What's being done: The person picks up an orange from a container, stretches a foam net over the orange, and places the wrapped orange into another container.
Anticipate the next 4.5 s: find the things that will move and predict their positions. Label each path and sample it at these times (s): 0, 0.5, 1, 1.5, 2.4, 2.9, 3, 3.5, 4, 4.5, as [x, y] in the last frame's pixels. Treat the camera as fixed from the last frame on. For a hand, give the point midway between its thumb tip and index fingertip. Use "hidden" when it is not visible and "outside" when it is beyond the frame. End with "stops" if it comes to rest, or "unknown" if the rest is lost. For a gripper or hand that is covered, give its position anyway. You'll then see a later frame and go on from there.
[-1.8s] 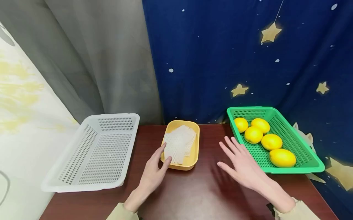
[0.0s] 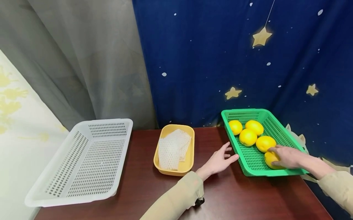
yellow-orange citrus fruit: [274, 159] [274, 160] [269, 156] [264, 151] [213, 203] [207, 207] [206, 207] [201, 210] [198, 204] [198, 204]
left hand: [231, 149] [238, 151] stops

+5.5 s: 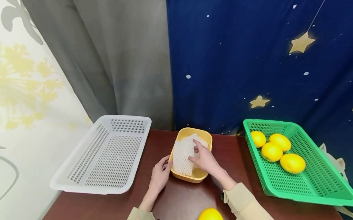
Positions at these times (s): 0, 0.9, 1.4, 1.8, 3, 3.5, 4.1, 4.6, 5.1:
white foam net sleeve: [184, 157] [207, 157] [210, 158] [206, 161] [206, 176] [208, 179] [207, 186] [214, 205] outside
left hand: [168, 159] [178, 156] [189, 163] [188, 166] [195, 175] [195, 174] [193, 176] [199, 188] [198, 203]
right hand: [187, 149] [214, 158] [219, 161] [210, 168] unknown

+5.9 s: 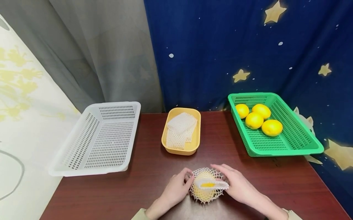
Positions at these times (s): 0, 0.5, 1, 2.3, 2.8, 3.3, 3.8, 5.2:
yellow-orange citrus fruit: [205, 186] [209, 194] [208, 183] [191, 141] [188, 141] [189, 142] [191, 144] [198, 134]
white foam net sleeve: [208, 185] [215, 194] [214, 182] [196, 132] [189, 132] [190, 133] [190, 137] [197, 131]
left hand: [192, 177] [199, 190] [198, 180] [181, 138] [179, 135] [177, 136] [176, 138] [181, 141]
right hand: [213, 174] [207, 187] [208, 183] [193, 143] [191, 143] [190, 143] [190, 146] [199, 136]

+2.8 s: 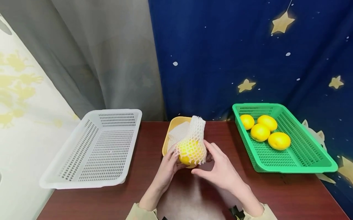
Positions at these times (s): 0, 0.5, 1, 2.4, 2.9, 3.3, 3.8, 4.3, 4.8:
yellow-orange citrus fruit: [191, 152] [192, 154] [193, 156] [201, 145] [192, 150] [191, 150] [192, 149] [186, 147] [186, 149]
white foam net sleeve: [192, 142] [192, 144] [193, 149] [201, 143] [192, 149] [191, 150] [192, 149] [187, 147] [187, 150]
right hand: [194, 155] [193, 155] [192, 158] [202, 147] [195, 153] [196, 153] [196, 154] [195, 152] [192, 152]

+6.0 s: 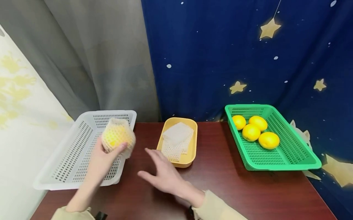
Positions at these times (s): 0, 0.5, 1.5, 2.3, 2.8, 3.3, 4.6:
yellow-orange citrus fruit: [117, 138] [89, 130] [96, 127] [99, 132] [98, 131] [99, 130] [93, 132]
white foam net sleeve: [119, 137] [91, 130] [99, 128] [101, 132] [100, 132] [100, 131] [93, 133]
left hand: [116, 138] [88, 131] [91, 129] [92, 133] [91, 131] [97, 120] [172, 136]
right hand: [138, 160] [116, 157] [116, 159] [116, 159] [116, 159] [121, 157] [220, 125]

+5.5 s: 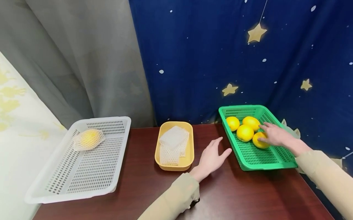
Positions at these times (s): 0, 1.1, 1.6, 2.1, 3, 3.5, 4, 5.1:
yellow-orange citrus fruit: [261, 141] [260, 142] [256, 132] [238, 146] [209, 201] [204, 199] [198, 200] [200, 197]
left hand: [223, 143] [235, 148] [235, 149] [233, 149] [232, 149] [231, 149] [203, 139] [156, 150]
right hand: [257, 133] [256, 141] [252, 133] [233, 148] [201, 206] [195, 205] [194, 204] [184, 156]

